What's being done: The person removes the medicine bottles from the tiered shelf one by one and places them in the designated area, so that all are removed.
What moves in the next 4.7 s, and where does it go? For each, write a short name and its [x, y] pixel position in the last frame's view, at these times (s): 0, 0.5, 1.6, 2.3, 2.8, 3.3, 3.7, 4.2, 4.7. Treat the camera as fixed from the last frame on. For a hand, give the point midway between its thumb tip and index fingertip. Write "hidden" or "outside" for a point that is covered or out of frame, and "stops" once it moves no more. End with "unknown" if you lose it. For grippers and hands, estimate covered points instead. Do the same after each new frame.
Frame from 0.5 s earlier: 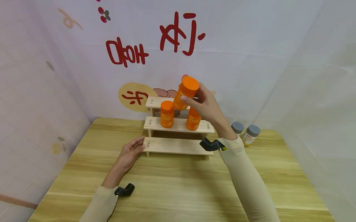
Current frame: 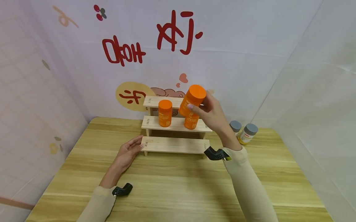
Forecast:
orange medicine bottle: [192, 101] [200, 108] [222, 120] [229, 129] [232, 135] [234, 139] [236, 142] stops
right hand: [190, 98] [198, 106] [222, 118] [230, 127] [232, 132] [233, 137] [236, 138] stops

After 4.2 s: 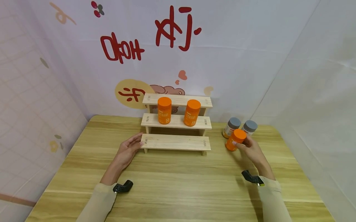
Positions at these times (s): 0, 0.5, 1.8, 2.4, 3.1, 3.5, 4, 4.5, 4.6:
right hand: [236, 138] [236, 138] [242, 127] [234, 127] [219, 126] [209, 120] [200, 114] [192, 110] [190, 111]

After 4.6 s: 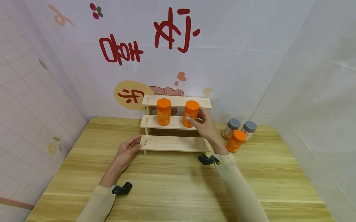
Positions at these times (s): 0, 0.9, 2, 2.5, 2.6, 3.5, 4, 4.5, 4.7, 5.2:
orange medicine bottle: [191, 114] [192, 115] [206, 124] [215, 125] [217, 125] [238, 127] [249, 128] [260, 131] [262, 132] [261, 137]
right hand: [189, 112] [189, 114] [203, 124] [212, 125] [214, 125] [237, 125] [247, 128] [258, 131] [261, 132] [260, 136]

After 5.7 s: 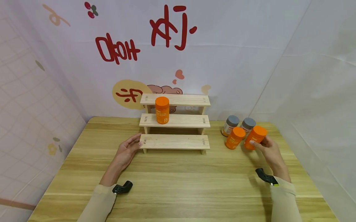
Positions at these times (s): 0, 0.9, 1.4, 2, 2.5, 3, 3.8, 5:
right hand: [255, 137] [252, 141] [255, 139] [262, 130] [258, 126] [248, 125] [228, 129] [207, 127]

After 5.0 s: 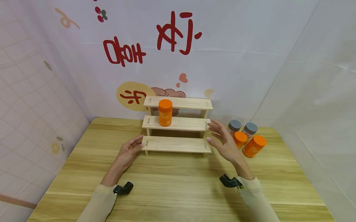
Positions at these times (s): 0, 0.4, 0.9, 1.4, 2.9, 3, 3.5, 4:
orange medicine bottle: [165, 113] [165, 113] [165, 113] [165, 113] [181, 118] [186, 119] [209, 126] [227, 142]
right hand: [210, 130] [200, 128] [186, 123] [176, 117] [179, 118] [183, 119] [207, 126] [227, 142]

